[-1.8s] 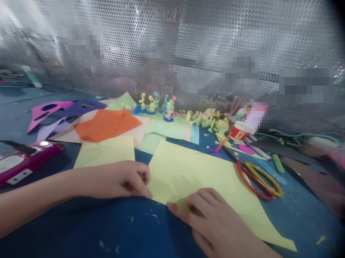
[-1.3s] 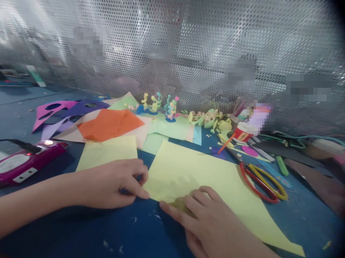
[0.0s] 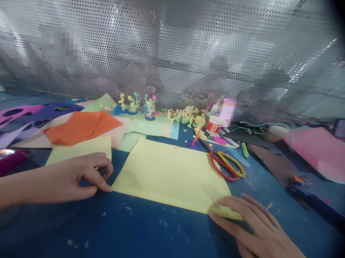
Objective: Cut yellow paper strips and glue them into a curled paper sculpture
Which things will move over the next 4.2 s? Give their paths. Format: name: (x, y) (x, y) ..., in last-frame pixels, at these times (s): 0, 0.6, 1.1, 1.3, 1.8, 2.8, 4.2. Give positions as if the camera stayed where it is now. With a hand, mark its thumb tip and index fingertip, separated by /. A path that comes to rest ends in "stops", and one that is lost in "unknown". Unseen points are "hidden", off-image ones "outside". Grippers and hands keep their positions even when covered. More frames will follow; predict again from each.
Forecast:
large yellow paper sheet: (172, 174) (175, 176) (176, 173) (172, 172) (169, 173) (160, 163) (165, 153)
left hand: (94, 182)/(111, 193) (110, 185)/(133, 185) (123, 204)/(142, 206) (112, 194)/(126, 198) (103, 178)/(95, 192) (136, 100)/(164, 114) (150, 127)/(156, 125)
right hand: (243, 235)/(213, 216) (254, 231)/(228, 210) (181, 219)/(160, 206) (180, 217)/(158, 206) (182, 217)/(160, 208) (202, 146)/(204, 150) unknown

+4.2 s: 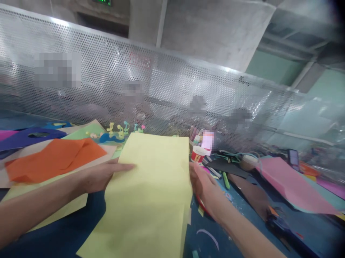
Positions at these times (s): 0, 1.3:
large yellow paper sheet: (150, 195) (138, 152)
left hand: (137, 167)/(144, 163) (119, 132)/(126, 132)

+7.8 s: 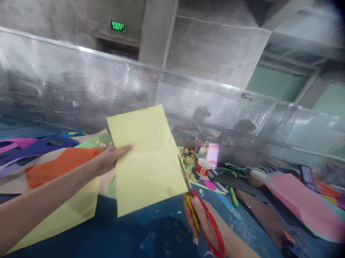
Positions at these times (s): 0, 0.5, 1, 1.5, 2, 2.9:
large yellow paper sheet: (146, 159) (146, 160) (147, 159) (146, 159) (147, 159) (151, 169)
left hand: (133, 149)/(137, 146) (133, 148)/(136, 146) (133, 147)/(137, 145) (133, 148)/(137, 144) (133, 148)/(137, 146) (138, 152)/(143, 149)

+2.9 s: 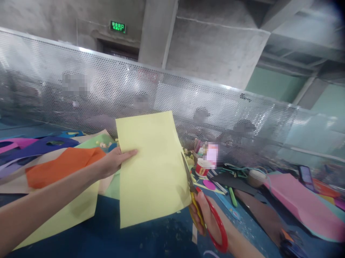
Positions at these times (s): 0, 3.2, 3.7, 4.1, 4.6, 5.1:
large yellow paper sheet: (151, 168) (152, 167) (156, 172) (157, 174) stops
red and yellow scissors: (196, 196) (200, 195) (200, 194) (202, 194) stops
left hand: (138, 152)/(143, 149) (140, 153)/(144, 150) (141, 156)/(146, 154) stops
right hand: (195, 189)/(195, 213) (200, 193)/(196, 184) (198, 190)/(187, 191) (198, 187)/(182, 193) (205, 187)/(187, 212) (201, 188)/(196, 219)

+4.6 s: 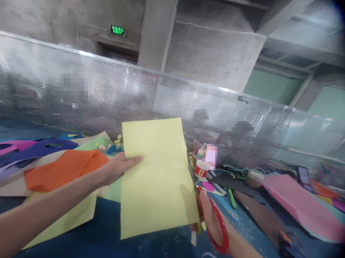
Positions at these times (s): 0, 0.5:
right hand: (203, 189)/(186, 213) (199, 190)/(195, 220)

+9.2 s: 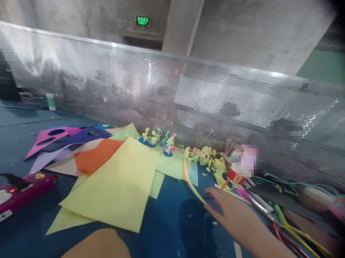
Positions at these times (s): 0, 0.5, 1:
narrow yellow paper strip: (196, 192) (206, 189) (269, 229)
right hand: (207, 200)/(205, 192) (204, 184)/(197, 186) (231, 204)/(223, 207)

